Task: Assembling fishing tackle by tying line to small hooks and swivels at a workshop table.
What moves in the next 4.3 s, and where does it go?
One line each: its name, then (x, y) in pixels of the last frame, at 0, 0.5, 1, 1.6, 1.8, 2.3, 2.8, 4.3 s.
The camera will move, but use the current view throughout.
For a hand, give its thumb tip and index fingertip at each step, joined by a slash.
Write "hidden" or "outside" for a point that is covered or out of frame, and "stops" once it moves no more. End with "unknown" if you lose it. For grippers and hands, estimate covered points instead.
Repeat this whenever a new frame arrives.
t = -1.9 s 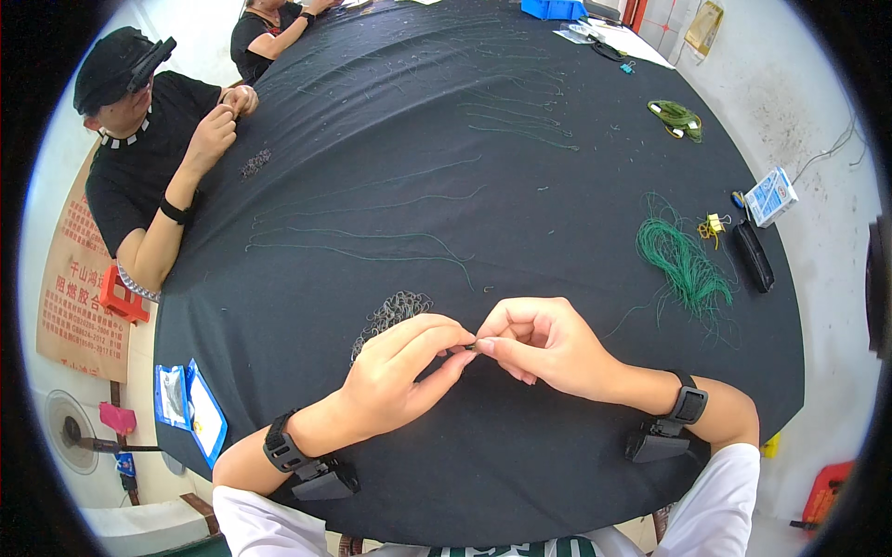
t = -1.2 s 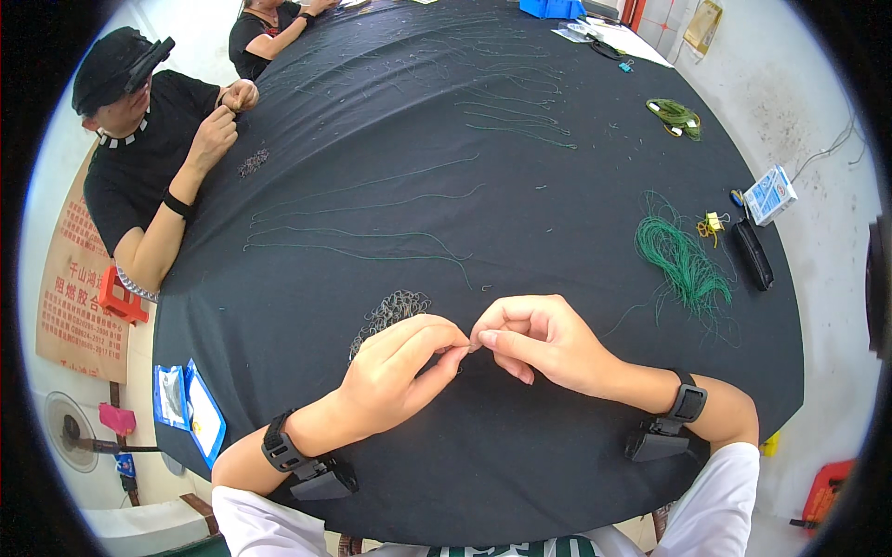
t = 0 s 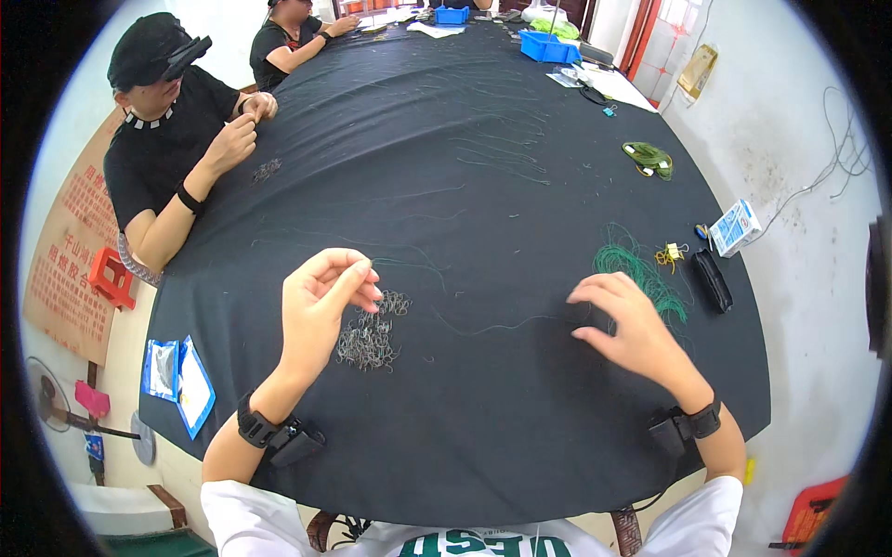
green fishing line strand: (460, 331) (510, 325) (499, 291) stops
left hand: (361, 261)/(370, 263) (450, 301)/(458, 303) (495, 324)/(501, 328) (496, 337)/(504, 340) (495, 339)/(503, 343) (494, 346)/(502, 350) (499, 338)/(503, 344) (498, 338)/(502, 344)
right hand: (578, 331)/(576, 302) (570, 338)/(573, 333) (519, 348)/(520, 338) (522, 345)/(524, 338) (520, 350)/(521, 342) (515, 355)/(516, 346) (517, 353)/(515, 343) (524, 355)/(523, 345)

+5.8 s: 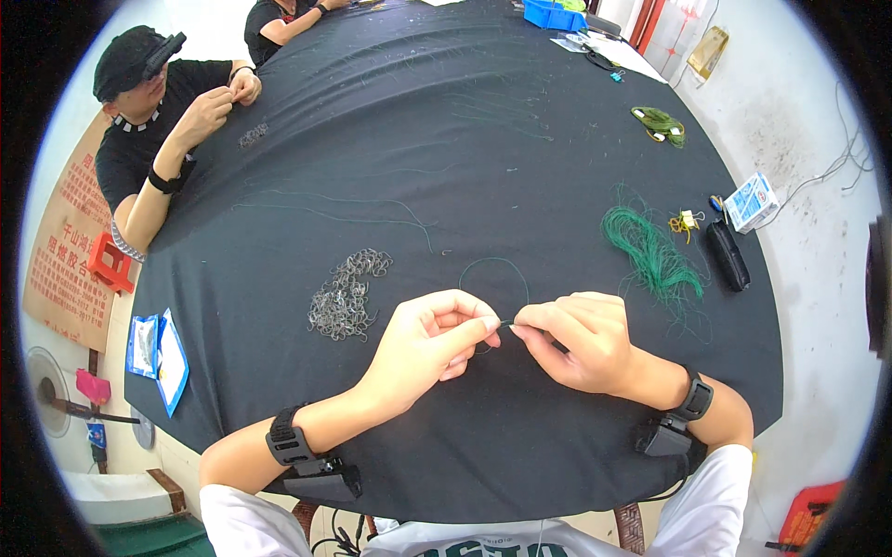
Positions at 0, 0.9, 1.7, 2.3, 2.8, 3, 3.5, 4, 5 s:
green fishing line strand: (495, 258) (495, 258) (483, 251) (484, 246) (478, 251) (478, 253) (477, 259) stops
small metal fishing hook: (505, 323) (507, 326) (493, 304) (472, 296) (473, 296) (472, 296) (472, 294) (468, 283) (476, 290)
left hand: (491, 317)/(495, 323) (494, 321)/(497, 326) (471, 311)/(479, 303) (452, 300)/(460, 290) (451, 300)/(459, 293) (450, 303)/(459, 292) (451, 298)/(461, 291) (447, 291)/(453, 280) (442, 304)/(447, 290)
right hand: (520, 331)/(524, 319) (522, 331)/(524, 318) (523, 311)/(511, 279) (492, 299)/(482, 294) (495, 296)/(487, 296) (494, 300)/(488, 299) (488, 314)/(482, 307) (478, 335)/(482, 319) (483, 335)/(484, 320)

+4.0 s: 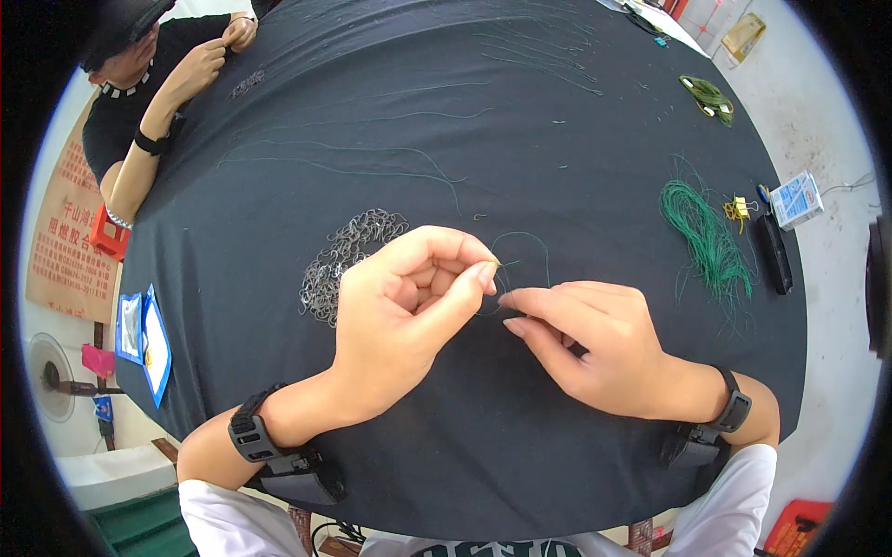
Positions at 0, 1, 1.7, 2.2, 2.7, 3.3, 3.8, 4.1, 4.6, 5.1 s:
green fishing line strand: (520, 233) (522, 236) (526, 239) (526, 233) (523, 233) (523, 231) (525, 235) (535, 250) (523, 316) (532, 305)
small metal fishing hook: (510, 262) (519, 271) (519, 298) (524, 307) (519, 300) (527, 316) (516, 301) (516, 296) (520, 313) (532, 328)
left hand: (481, 272)/(489, 257) (473, 287)/(481, 270) (490, 305)/(499, 292) (493, 315)/(504, 301) (488, 308)/(494, 294) (489, 317)/(500, 306) (484, 305)/(491, 295) (487, 304)/(495, 293) (493, 314)/(502, 299) (500, 329)/(510, 315)
right hand: (517, 328)/(523, 309) (523, 330)/(529, 312) (545, 304)/(543, 287) (546, 290)/(545, 274) (549, 284)/(542, 272) (535, 295)/(531, 283) (524, 324)/(518, 311) (520, 342)/(516, 326) (543, 320)/(538, 312) (545, 290)/(541, 273)

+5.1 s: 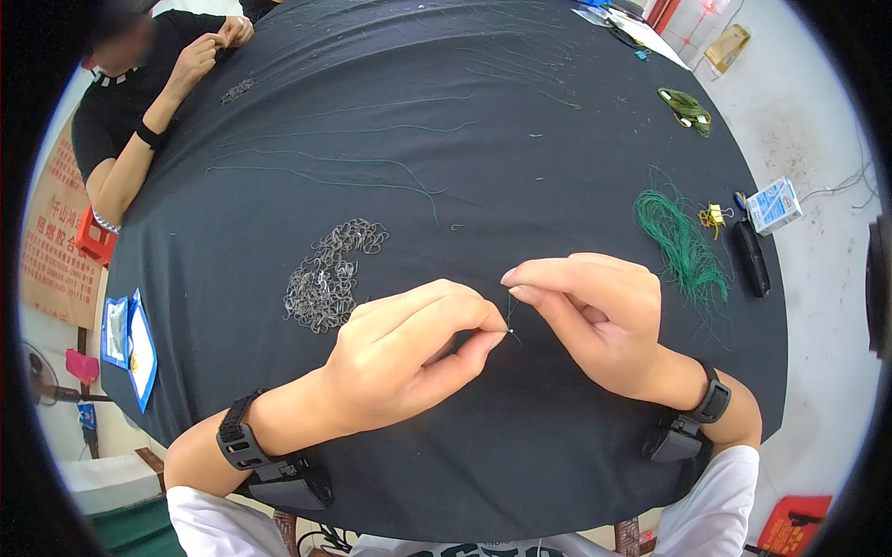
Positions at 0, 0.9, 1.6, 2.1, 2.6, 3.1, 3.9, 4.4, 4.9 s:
green fishing line strand: (509, 309) (512, 309) (520, 325) (525, 343) (507, 324) (508, 324) (516, 315) (524, 338) (506, 327)
small metal fishing hook: (509, 331) (496, 315) (510, 335) (510, 333) (502, 322) (505, 322) (515, 333) (512, 337) (504, 326)
left hand: (479, 332)/(488, 319) (471, 316)/(479, 309) (483, 337)/(494, 323) (485, 335)/(493, 325) (476, 322)/(485, 312) (479, 326)/(485, 313) (488, 337)/(498, 324) (481, 338)/(492, 329) (473, 323)/(482, 316)
right hand: (521, 295)/(517, 278) (503, 341)/(494, 328) (542, 308)/(527, 292) (512, 324)/(501, 315) (499, 357)/(493, 346) (534, 321)/(523, 308) (535, 296)/(529, 283) (521, 308)/(515, 294) (509, 335)/(501, 325)

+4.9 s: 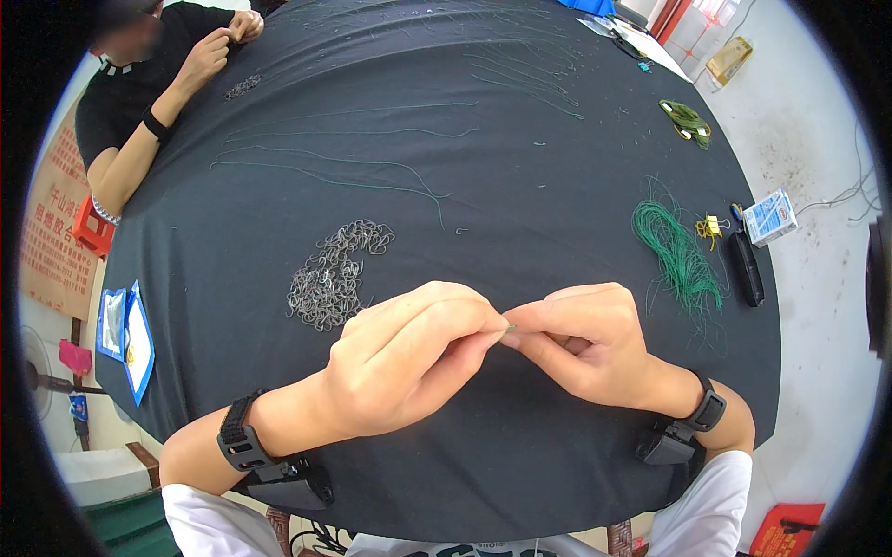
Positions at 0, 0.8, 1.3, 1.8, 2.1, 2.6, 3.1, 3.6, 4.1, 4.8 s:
green fishing line strand: (510, 329) (523, 335) (521, 340) (527, 330) (530, 330) (529, 335) (521, 332) (526, 334) (522, 336) (512, 326)
small metal fishing hook: (509, 327) (519, 339) (519, 341) (515, 333) (516, 336) (524, 349) (515, 333) (521, 338) (523, 343) (512, 326)
left hand: (478, 324)/(489, 316) (487, 337)/(499, 330) (486, 340)/(501, 330) (481, 333)/(496, 326) (484, 334)/(498, 328) (494, 351)/(508, 338) (483, 333)/(498, 327) (487, 339)/(501, 330) (491, 343)/(503, 334) (485, 327)/(499, 320)
right hand: (511, 337)/(504, 327) (542, 325)/(537, 313) (521, 327)/(512, 318) (514, 360)/(505, 351) (525, 369)/(517, 354) (532, 323)/(531, 305) (511, 359)/(503, 350) (551, 327)/(543, 314) (527, 323)/(525, 313) (503, 336)/(490, 354)

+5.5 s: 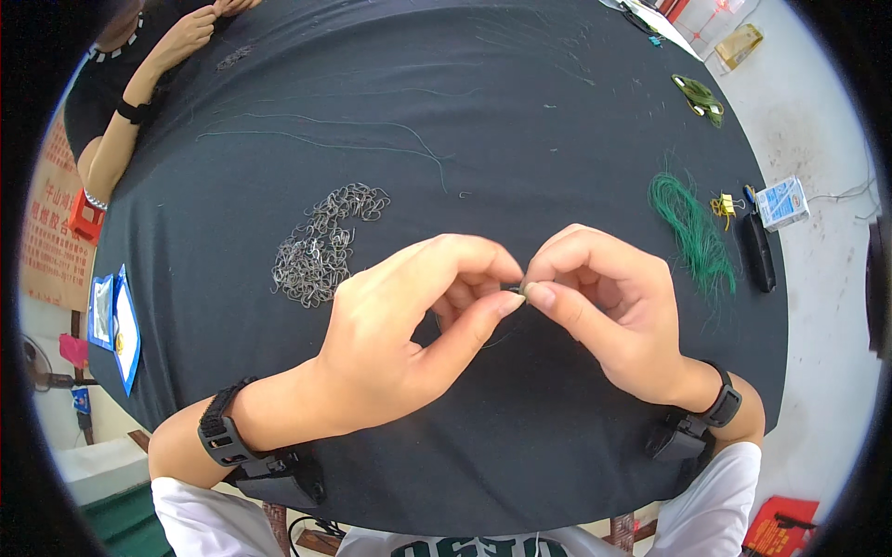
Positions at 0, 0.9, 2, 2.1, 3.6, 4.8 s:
green fishing line strand: (502, 334) (518, 293) (536, 233) (537, 231) (591, 216) (591, 209)
small metal fishing hook: (520, 290) (515, 293) (508, 253) (508, 253) (510, 272) (521, 280)
left hand: (488, 295)/(502, 272) (495, 299)/(511, 271) (489, 259)/(491, 253) (490, 259)/(492, 253) (479, 271)/(490, 261) (483, 281)/(494, 271)
right hand: (535, 293)/(530, 287) (538, 295)/(525, 290) (669, 140)/(639, 133) (678, 134)/(648, 124) (542, 289)/(519, 274) (539, 286)/(519, 286)

